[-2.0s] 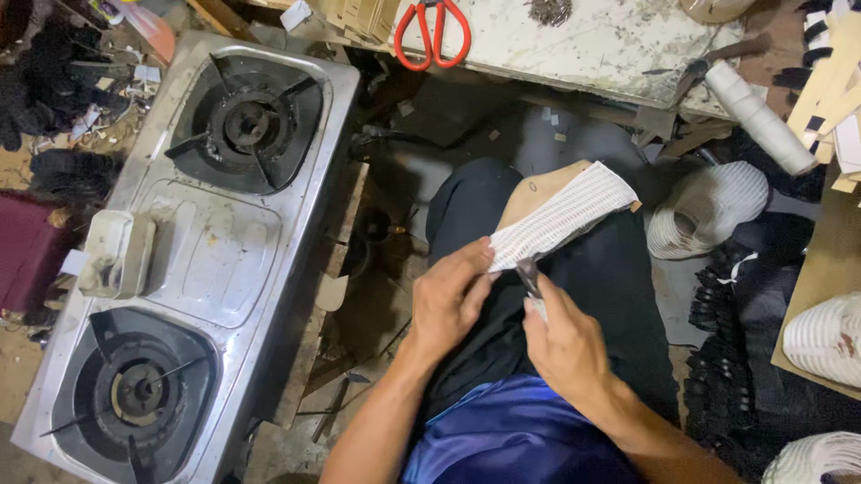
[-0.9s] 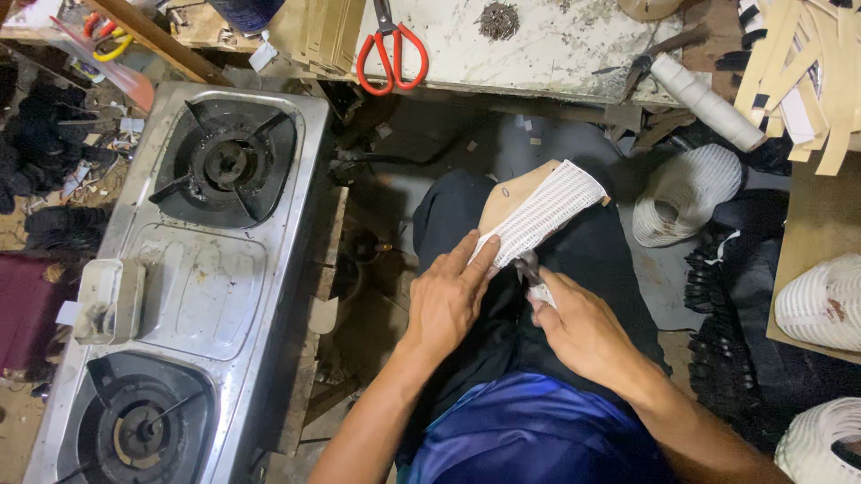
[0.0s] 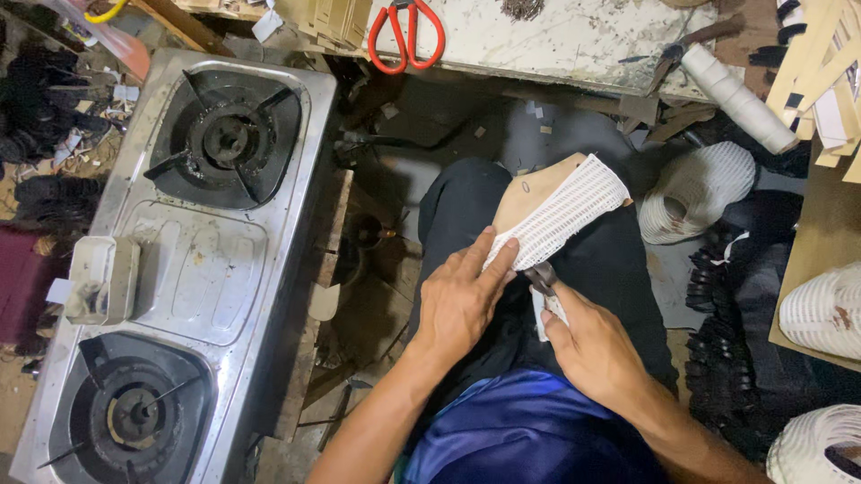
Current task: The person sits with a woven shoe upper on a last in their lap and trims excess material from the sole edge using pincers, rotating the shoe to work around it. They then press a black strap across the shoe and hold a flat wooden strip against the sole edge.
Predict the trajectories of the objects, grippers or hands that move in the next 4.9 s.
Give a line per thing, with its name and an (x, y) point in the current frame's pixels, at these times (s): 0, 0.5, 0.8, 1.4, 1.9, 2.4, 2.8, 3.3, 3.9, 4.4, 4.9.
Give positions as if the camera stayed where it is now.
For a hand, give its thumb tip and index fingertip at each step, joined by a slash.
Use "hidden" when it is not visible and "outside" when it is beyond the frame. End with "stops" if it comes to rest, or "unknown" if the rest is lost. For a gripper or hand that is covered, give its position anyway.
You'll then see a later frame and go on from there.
white woven shoe on a last: (552, 212) (551, 199) (558, 190) (567, 189) (554, 197) (569, 268) (585, 264) (599, 261) (598, 263) (584, 256) (593, 259)
pincers with white-wrapped handles: (546, 296) (537, 265) (538, 266) (560, 258) (631, 250) (655, 280) (643, 266) (680, 245) (671, 245) (664, 236) (663, 236)
left hand: (510, 278)/(514, 242) (491, 247)/(499, 216) (515, 231)/(516, 208) (501, 234)/(518, 192) (496, 243)/(516, 186) (566, 219)/(562, 194) (593, 240)/(581, 182) (630, 254)/(617, 188) (635, 266)/(624, 197) (628, 245)/(619, 179) (628, 247)/(616, 185)
right hand: (548, 314)/(541, 274) (530, 275)/(531, 254) (548, 283)/(546, 266) (545, 257)/(552, 256) (614, 255)/(608, 256) (646, 286)/(627, 273) (631, 280)/(633, 295) (690, 271)/(658, 230) (727, 275)/(707, 257) (695, 263)/(658, 213) (676, 263)/(656, 209)

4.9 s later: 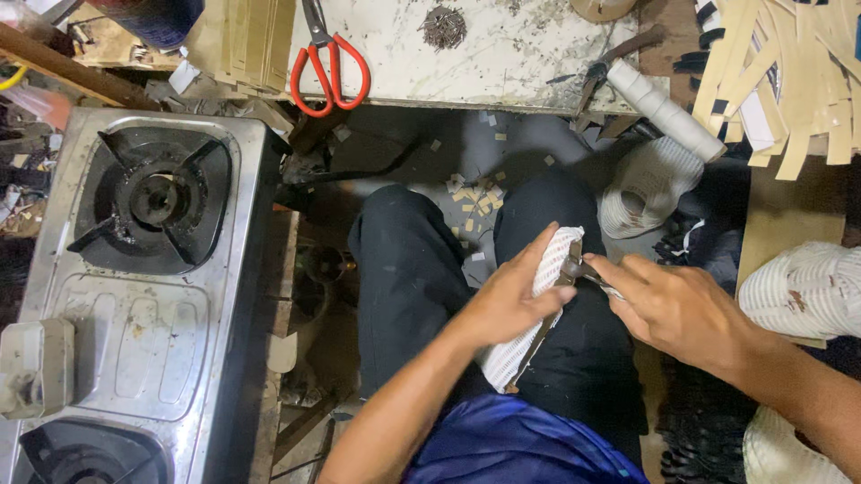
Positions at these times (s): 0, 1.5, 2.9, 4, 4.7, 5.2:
white woven shoe on a last: (533, 312) (522, 324) (531, 316) (533, 321) (534, 310) (567, 321)
pincers with white-wrapped handles: (599, 282) (589, 293) (614, 287) (587, 292) (584, 272) (641, 347)
left hand: (564, 299)/(549, 231) (549, 290)/(544, 233) (569, 277)/(559, 232) (561, 245)/(554, 234) (539, 227)/(561, 232) (589, 323)/(589, 274)
right hand: (614, 309)/(589, 256) (602, 312)/(566, 259) (612, 304)/(602, 267) (589, 305)/(585, 258) (574, 284)/(587, 294) (641, 352)/(618, 358)

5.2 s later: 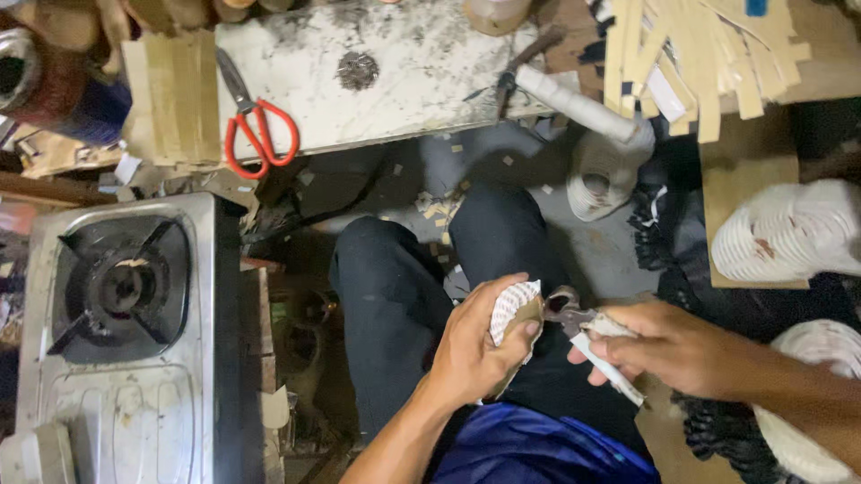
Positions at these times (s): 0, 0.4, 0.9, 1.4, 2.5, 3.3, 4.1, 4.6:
white woven shoe on a last: (511, 329) (556, 359) (529, 357) (467, 374) (411, 366) (407, 368) (428, 382) (397, 371)
pincers with white-wrapped handles: (595, 336) (649, 365) (617, 353) (558, 361) (507, 370) (473, 389) (540, 413) (485, 391)
left hand: (531, 327)/(523, 280) (572, 375)/(571, 322) (548, 369)/(544, 320) (499, 369)/(460, 331) (420, 398)/(397, 332) (406, 401)/(406, 327) (463, 437)/(443, 375) (417, 407)/(397, 348)
right hand: (592, 342)/(579, 351) (646, 385)/(653, 399) (619, 380)/(586, 330) (605, 401)/(545, 323) (502, 399)/(479, 369) (495, 396)/(450, 357) (564, 446)/(517, 407) (485, 411)/(457, 364)

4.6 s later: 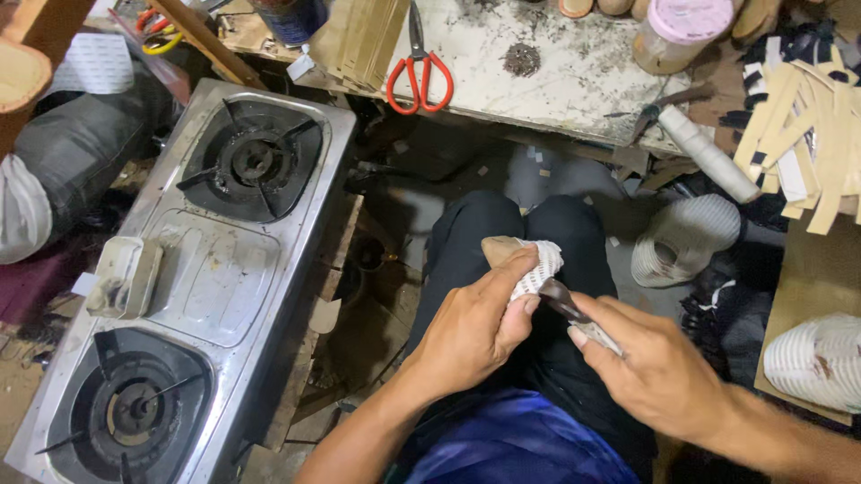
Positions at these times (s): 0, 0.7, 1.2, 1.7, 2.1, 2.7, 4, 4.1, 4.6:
pincers with white-wrapped handles: (581, 323) (550, 340) (583, 360) (581, 332) (566, 336) (557, 352) (539, 330) (542, 332) (598, 343)
left hand: (531, 305)/(532, 254) (517, 308)/(526, 267) (534, 338)/(534, 283) (532, 331)/(531, 276) (529, 316)/(536, 279) (518, 319)/(525, 275) (515, 305)/(525, 278) (513, 308)/(524, 279) (491, 283)/(493, 257)
right hand: (575, 338)/(564, 294) (566, 366)/(548, 317) (581, 374)/(563, 372) (593, 364)/(558, 333) (583, 365)/(562, 329) (567, 366)/(553, 366) (564, 350)/(560, 340) (567, 352)/(563, 341) (587, 322)/(570, 304)

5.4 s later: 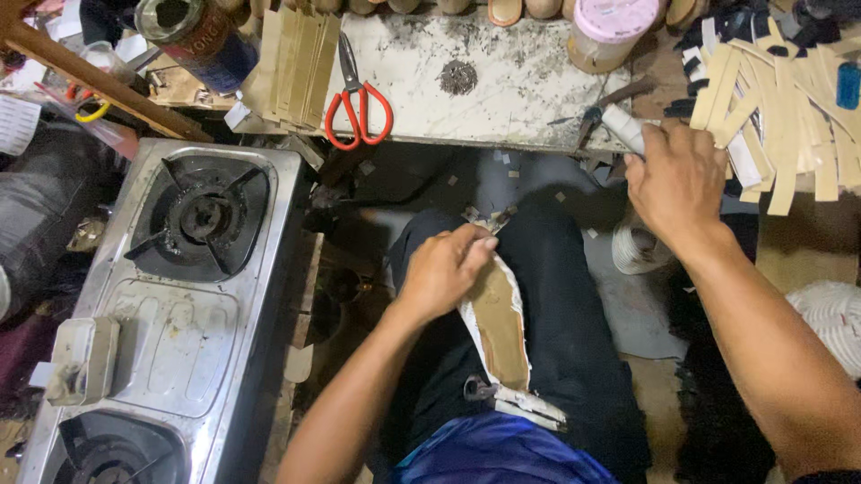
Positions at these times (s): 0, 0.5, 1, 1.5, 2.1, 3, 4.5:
white woven shoe on a last: (495, 312) (498, 288) (498, 296) (494, 291) (493, 286) (489, 292) (491, 298)
hammer with white-wrapped handle: (642, 138) (673, 299) (583, 283) (578, 267) (629, 225) (492, 226) (523, 221)
left hand: (490, 245)/(483, 239) (511, 214)/(517, 220) (510, 222)/(515, 227) (504, 223)/(511, 225) (465, 192)/(512, 218) (436, 187)/(495, 183) (449, 188)/(503, 188)
right hand: (628, 166)/(645, 132) (696, 309)/(651, 287) (569, 313)/(576, 300) (573, 278)/(571, 284) (582, 248)/(579, 259) (503, 263)/(506, 242) (536, 257)/(548, 239)

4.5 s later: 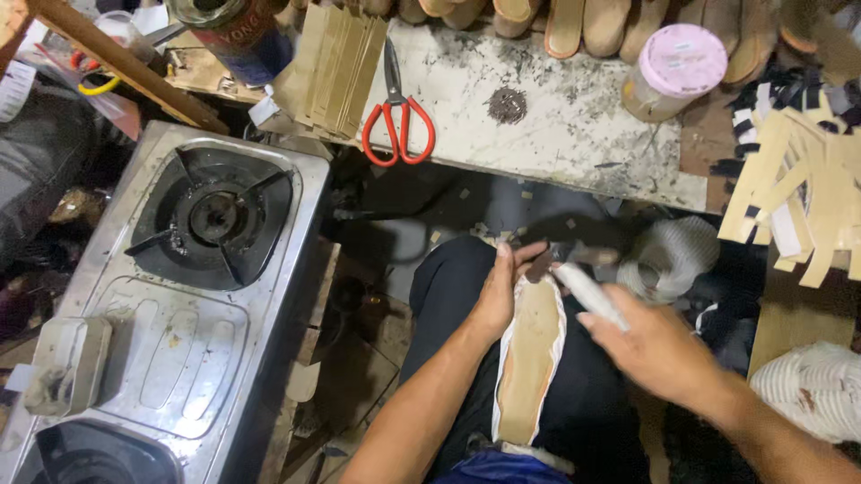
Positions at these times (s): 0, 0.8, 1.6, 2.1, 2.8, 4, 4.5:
white woven shoe on a last: (530, 356) (541, 380) (514, 317) (491, 324) (569, 381) (589, 425) (570, 404)
pincers with white-wrapped handles: (522, 453) (522, 453) (521, 452) (559, 459) hidden outside outside
hammer with white-wrapped handle: (589, 296) (679, 196) (686, 213) stops
left hand: (500, 239)/(548, 239) (524, 294)/(560, 296) (449, 253)/(487, 248) (404, 257)/(460, 242) (472, 277)/(524, 247) (585, 458)/(594, 386) (555, 422)/(536, 396)
right hand: (587, 326)/(597, 304) (682, 228)/(692, 190) outside/(561, 474) (597, 477)/(586, 454) (593, 459)/(584, 395) (573, 437)/(602, 345) (588, 392)/(593, 321)

